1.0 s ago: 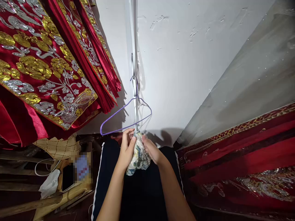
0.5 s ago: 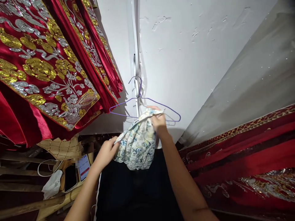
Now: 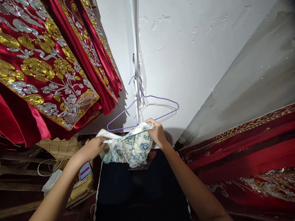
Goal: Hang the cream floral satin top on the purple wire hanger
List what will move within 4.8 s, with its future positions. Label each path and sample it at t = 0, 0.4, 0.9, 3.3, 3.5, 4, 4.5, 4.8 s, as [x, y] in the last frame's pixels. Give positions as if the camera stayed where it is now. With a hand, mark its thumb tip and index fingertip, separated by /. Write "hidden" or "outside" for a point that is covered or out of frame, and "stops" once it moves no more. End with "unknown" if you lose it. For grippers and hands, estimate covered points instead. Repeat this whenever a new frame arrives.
cream floral satin top: [129, 148] [135, 146] [136, 143] [150, 147] [136, 172] [122, 157] [138, 138] [140, 131]
purple wire hanger: [142, 109] [142, 109] [152, 108] [135, 114] [122, 125] [112, 131] [130, 103] [130, 100]
left hand: [108, 142]/[105, 146] [114, 122]/[113, 127] [119, 116]/[121, 111] [128, 110]/[136, 113] [119, 130]/[127, 128] [107, 130]/[109, 132] [121, 122]/[123, 118] [130, 130]/[133, 126]
right hand: [148, 127]/[145, 126] [151, 132]/[148, 131] [150, 131]/[146, 128] [194, 163]/[172, 155] [164, 160]/[144, 150] [153, 128]/[152, 129] [176, 99]/[173, 105] [177, 95]/[173, 100]

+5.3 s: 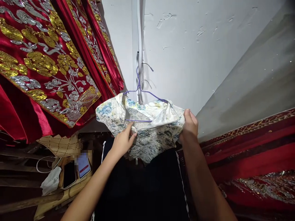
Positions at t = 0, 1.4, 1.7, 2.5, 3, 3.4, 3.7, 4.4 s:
cream floral satin top: [144, 134] [140, 128] [147, 127] [140, 132] [143, 134] [148, 128] [149, 132] [129, 134]
purple wire hanger: [142, 101] [138, 91] stops
left hand: [136, 134]/[135, 125] [139, 138]/[130, 131] [141, 109]/[128, 105] [139, 116]/[131, 113] [142, 114]/[138, 103] [138, 128]/[139, 122] [130, 124]/[134, 122] [115, 133]/[118, 138]
right hand: [188, 108]/[181, 110] [137, 148]/[138, 150] [135, 141]/[137, 145] [142, 114]/[141, 115] [143, 107]/[141, 108] [193, 91]/[193, 94] [196, 116]/[200, 121] [158, 140]/[162, 140]

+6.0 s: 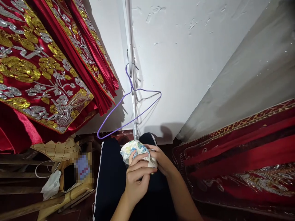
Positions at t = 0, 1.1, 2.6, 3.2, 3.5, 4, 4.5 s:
cream floral satin top: [136, 152] [141, 160] [129, 140] [129, 140] [134, 132] [140, 129] [135, 127]
purple wire hanger: [132, 107] [132, 107] [132, 107] [141, 105] [138, 97] [132, 93] [128, 93]
right hand: [142, 151]/[139, 150] [147, 140]/[145, 139] [152, 128]/[151, 128] [147, 129]/[146, 131] [166, 113]/[180, 94] [173, 102]/[170, 108] [179, 109]/[162, 105]

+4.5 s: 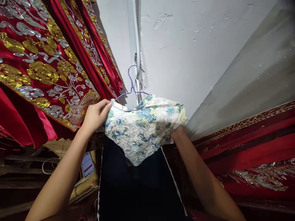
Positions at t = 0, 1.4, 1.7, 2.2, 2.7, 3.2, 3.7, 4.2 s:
cream floral satin top: [141, 126] [97, 160] [132, 126] [127, 131] [128, 129] [127, 126] [124, 124] [125, 124]
purple wire hanger: [134, 94] [119, 114] [153, 94] [138, 99] [141, 97] stops
left hand: [112, 106]/[113, 108] [133, 92]/[141, 99] [117, 113]/[126, 116] [125, 143]/[126, 138] [136, 148]/[136, 143] [136, 145]/[134, 140] [140, 151]/[137, 140] [131, 148]/[121, 141]
right hand: [182, 110]/[166, 106] [143, 129]/[143, 109] [168, 119]/[174, 96] [160, 120]/[161, 97] [145, 138]/[145, 144] [142, 142]/[142, 149] [141, 144]/[147, 150] [145, 143]/[145, 151]

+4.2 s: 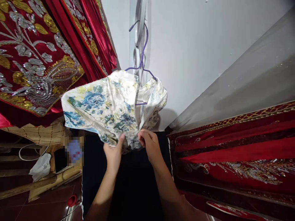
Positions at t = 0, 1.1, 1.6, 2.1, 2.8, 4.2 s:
cream floral satin top: [119, 110] [132, 108] [138, 108] [135, 115] [140, 133] [130, 127]
left hand: [124, 137]/[113, 130] [137, 131]/[138, 130] [140, 95]/[141, 95] [92, 114]/[99, 115] [132, 122]/[135, 121] [97, 121]/[99, 124]
right hand: [140, 134]/[141, 142] [149, 88]/[142, 96] [142, 102]/[143, 111] [136, 130]/[136, 137] [151, 123]/[148, 129] [152, 110]/[154, 114]

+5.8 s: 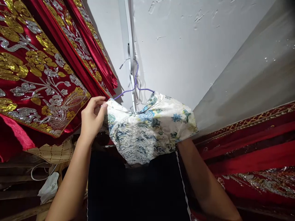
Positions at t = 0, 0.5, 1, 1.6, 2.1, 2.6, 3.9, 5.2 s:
cream floral satin top: [145, 130] [161, 126] [133, 181] [113, 165] [128, 128] [139, 134] [125, 132] [131, 128]
purple wire hanger: [136, 93] [161, 84] [111, 132] [115, 122] [128, 88] [142, 105] [131, 103] [131, 103]
left hand: [107, 107]/[107, 101] [116, 97]/[118, 96] [125, 115]/[131, 121] [109, 119]/[110, 114] [71, 127]/[84, 118] [124, 142]/[121, 135] [119, 149]/[111, 145] [134, 148]/[136, 146]

